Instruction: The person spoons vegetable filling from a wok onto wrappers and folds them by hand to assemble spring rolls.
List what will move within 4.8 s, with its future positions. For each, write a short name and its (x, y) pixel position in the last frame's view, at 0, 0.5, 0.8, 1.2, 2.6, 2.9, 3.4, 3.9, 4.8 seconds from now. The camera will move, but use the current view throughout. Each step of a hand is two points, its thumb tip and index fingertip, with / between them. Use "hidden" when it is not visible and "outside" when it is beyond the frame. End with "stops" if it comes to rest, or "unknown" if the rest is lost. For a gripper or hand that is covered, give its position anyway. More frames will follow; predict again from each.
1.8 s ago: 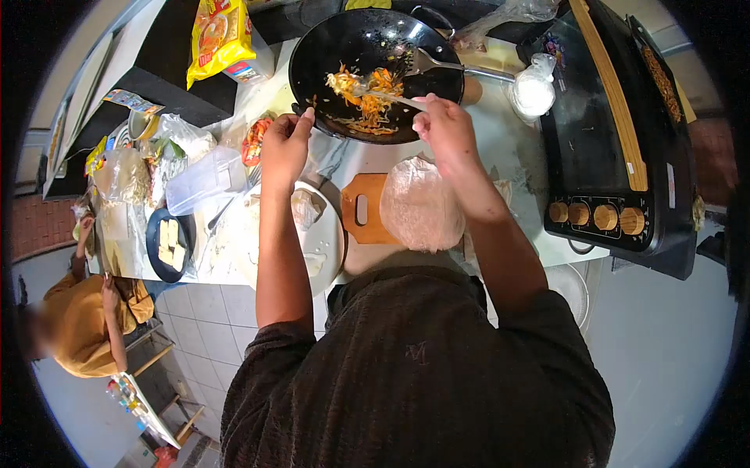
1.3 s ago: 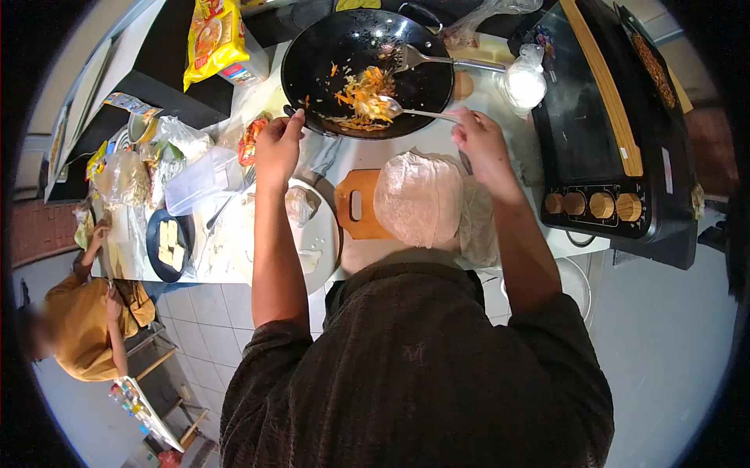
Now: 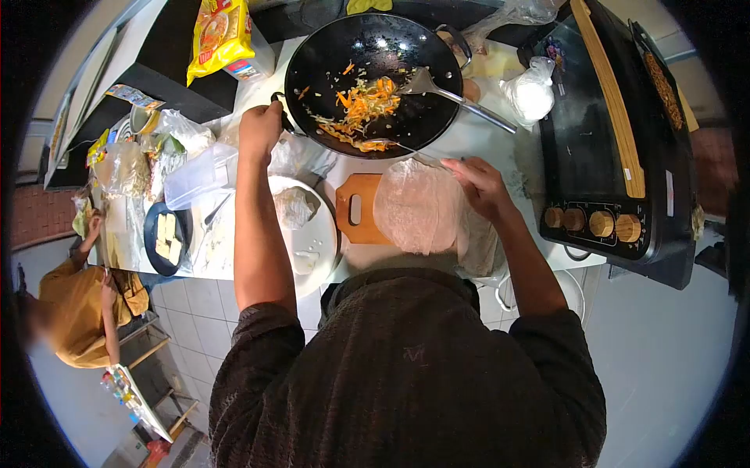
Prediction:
long metal spoon: (405, 149) (407, 155) (405, 146) (396, 134) (451, 146) (463, 212) (459, 222) (460, 175) (387, 136)
left hand: (278, 102)/(282, 123) (278, 105)/(283, 125) (280, 102)/(284, 121) (281, 100)/(287, 118) (282, 101)/(289, 118) (285, 103)/(291, 122) (290, 108)/(290, 131) (289, 111)/(290, 133) (300, 125)/(297, 151)
right hand: (453, 176)/(445, 161) (450, 186)/(442, 171) (453, 164)/(443, 156) (440, 124)/(431, 133) (504, 157)/(490, 161) (505, 226)/(493, 226) (487, 256)/(482, 246) (503, 207)/(496, 198) (419, 137)/(421, 147)

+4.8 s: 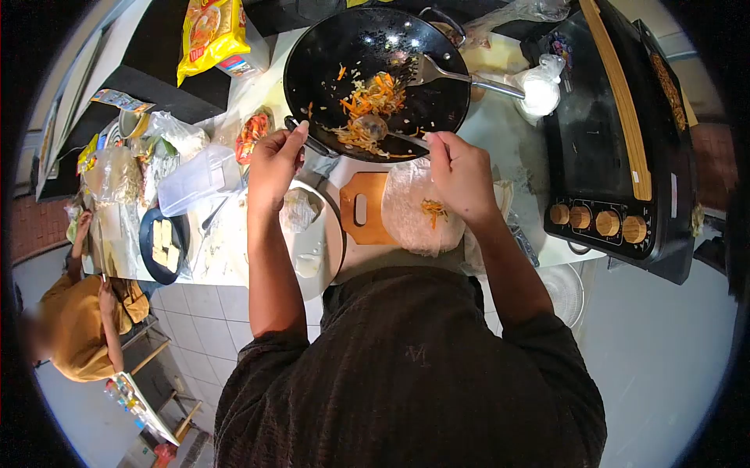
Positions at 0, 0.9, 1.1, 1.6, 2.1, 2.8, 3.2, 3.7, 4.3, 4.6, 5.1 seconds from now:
long metal spoon: (397, 136) (397, 134) (386, 129) (380, 114) (479, 170) (474, 218) (475, 215) (486, 142) (399, 112) (400, 113) (410, 110)
left hand: (303, 125)/(300, 153) (313, 126)/(309, 152) (312, 128)/(307, 154) (308, 130)/(307, 155) (304, 126)/(304, 153) (299, 122)/(299, 137) (300, 121)/(298, 144) (302, 124)/(302, 148) (306, 131)/(302, 157) stops
right hand: (431, 138)/(432, 147) (431, 123)/(432, 144) (416, 125)/(414, 140) (426, 114)/(413, 124) (532, 191)/(518, 193) (499, 252)/(498, 241) (500, 251)/(500, 240) (538, 169)/(520, 163) (416, 136)/(417, 123) (419, 133)/(421, 121) (433, 116)/(434, 118)

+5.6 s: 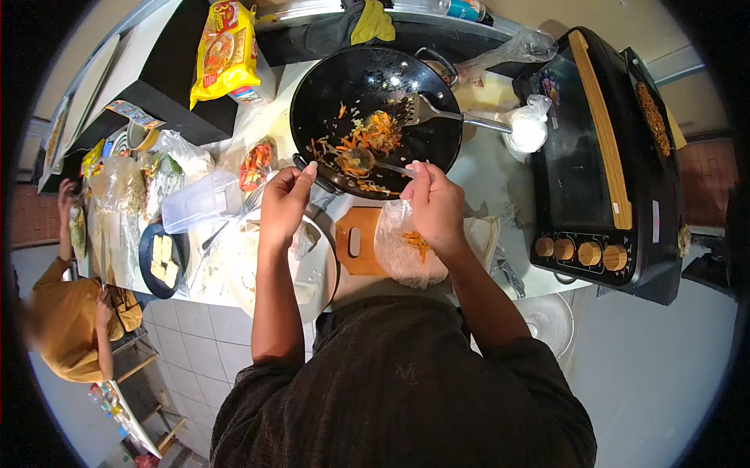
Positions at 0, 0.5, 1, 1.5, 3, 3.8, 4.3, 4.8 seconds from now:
long metal spoon: (384, 166) (375, 172) (403, 152) (442, 177) (460, 268) (463, 261) (458, 266) (464, 259)
left hand: (311, 167)/(308, 189) (316, 165)/(312, 188) (316, 166)/(313, 187) (309, 164)/(308, 186) (294, 160)/(298, 173) stops
right hand: (417, 165)/(410, 173) (422, 168)/(405, 177) (457, 152)/(439, 160) (503, 184)/(483, 189) (488, 291)/(481, 284) (493, 287)/(486, 280) (485, 289)/(479, 285) (498, 283)/(488, 278)

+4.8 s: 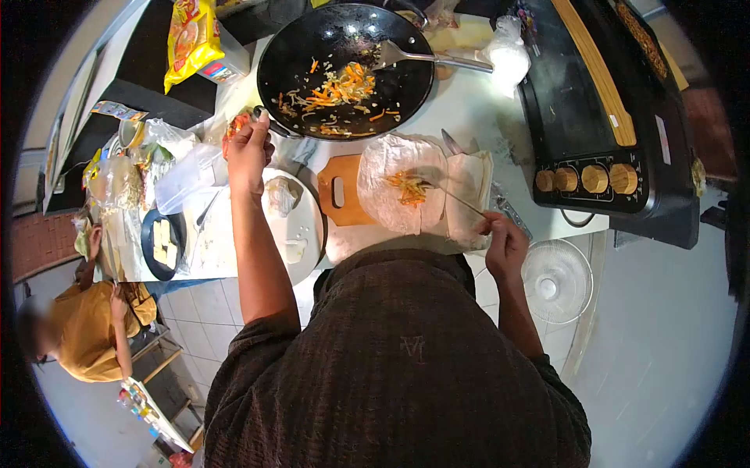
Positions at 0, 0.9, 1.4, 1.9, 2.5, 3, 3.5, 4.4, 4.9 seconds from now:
long metal spoon: (452, 195) (332, 94) (340, 85) (348, 88) (349, 102) (330, 105) (347, 85) (452, 197) (452, 204)
left hand: (264, 115)/(264, 131) (276, 125)/(277, 144) (275, 123)/(277, 142) (275, 123)/(276, 143) (280, 122)/(278, 143) (284, 113)/(284, 135) (280, 117)/(282, 138) (290, 151)/(300, 163) (302, 163)/(308, 173)
right hand: (494, 218)/(483, 214) (351, 93)/(348, 85) (353, 84)/(349, 79) (375, 82)/(371, 81) (376, 87)/(373, 98) (371, 94)/(356, 106) (394, 73)/(378, 85) (495, 210)/(480, 209) (482, 231)/(476, 220)

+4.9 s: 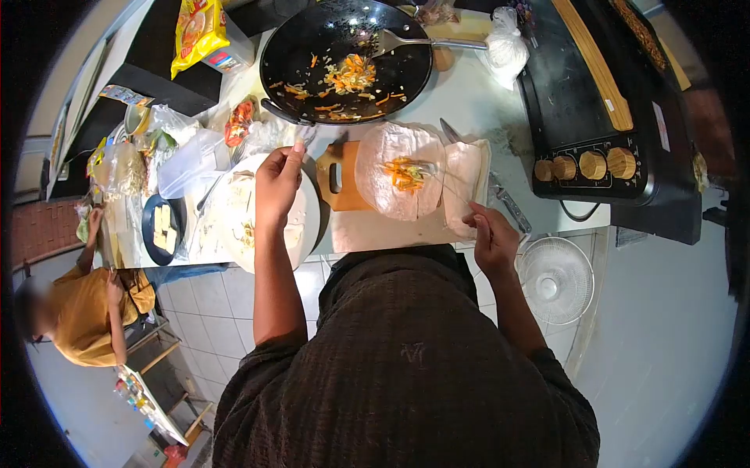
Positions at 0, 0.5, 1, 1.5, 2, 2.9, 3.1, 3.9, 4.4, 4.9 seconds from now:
long metal spoon: (448, 187) (442, 189) (450, 183) (451, 187) (459, 178) (378, 106) (379, 105) (391, 110) stops
thin round spring roll wrapper: (401, 171) (401, 171) (401, 171) (401, 171) (401, 171) (401, 171) (401, 171) (403, 173) (403, 178) (407, 188)
left hand: (299, 144)/(305, 155) (307, 147)/(312, 157) (313, 150)/(320, 159) (324, 166)/(331, 176) (328, 178)/(335, 183) (272, 170)/(279, 174) (309, 157)/(311, 160) (373, 141)/(362, 137) (375, 164)/(367, 158) (375, 183)/(386, 170)
right hand: (478, 216)/(472, 204) (470, 219)/(467, 209) (482, 209)/(474, 198) (484, 206)/(476, 196) (493, 200)/(483, 190) (395, 125)/(400, 103) (414, 127)/(418, 110) (433, 142)/(434, 126) (429, 156)/(431, 146) (438, 175)/(429, 169)

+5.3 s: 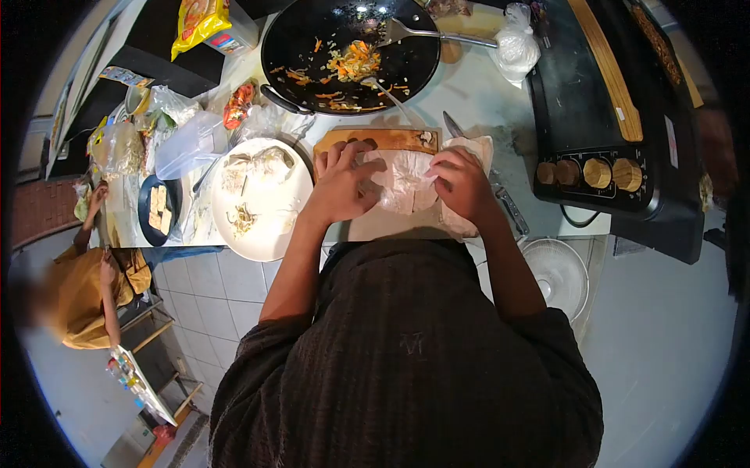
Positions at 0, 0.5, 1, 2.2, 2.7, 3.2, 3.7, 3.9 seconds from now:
thin round spring roll wrapper: (401, 181) (402, 182) (402, 182) (406, 159) (411, 161) (418, 162) stops
left hand: (375, 195)/(381, 171) (389, 218)/(398, 197) (387, 213)/(393, 201) (389, 151)/(389, 141) (399, 166)/(395, 154) (406, 169)/(406, 156) (402, 172)/(407, 159) (400, 173)/(407, 159)
right hand: (440, 180)/(435, 176) (432, 215)/(425, 198) (428, 211)/(428, 204) (424, 153)/(427, 148) (428, 158)/(434, 144) (433, 162)/(444, 148) (446, 166)/(443, 161) (448, 169)/(451, 162)

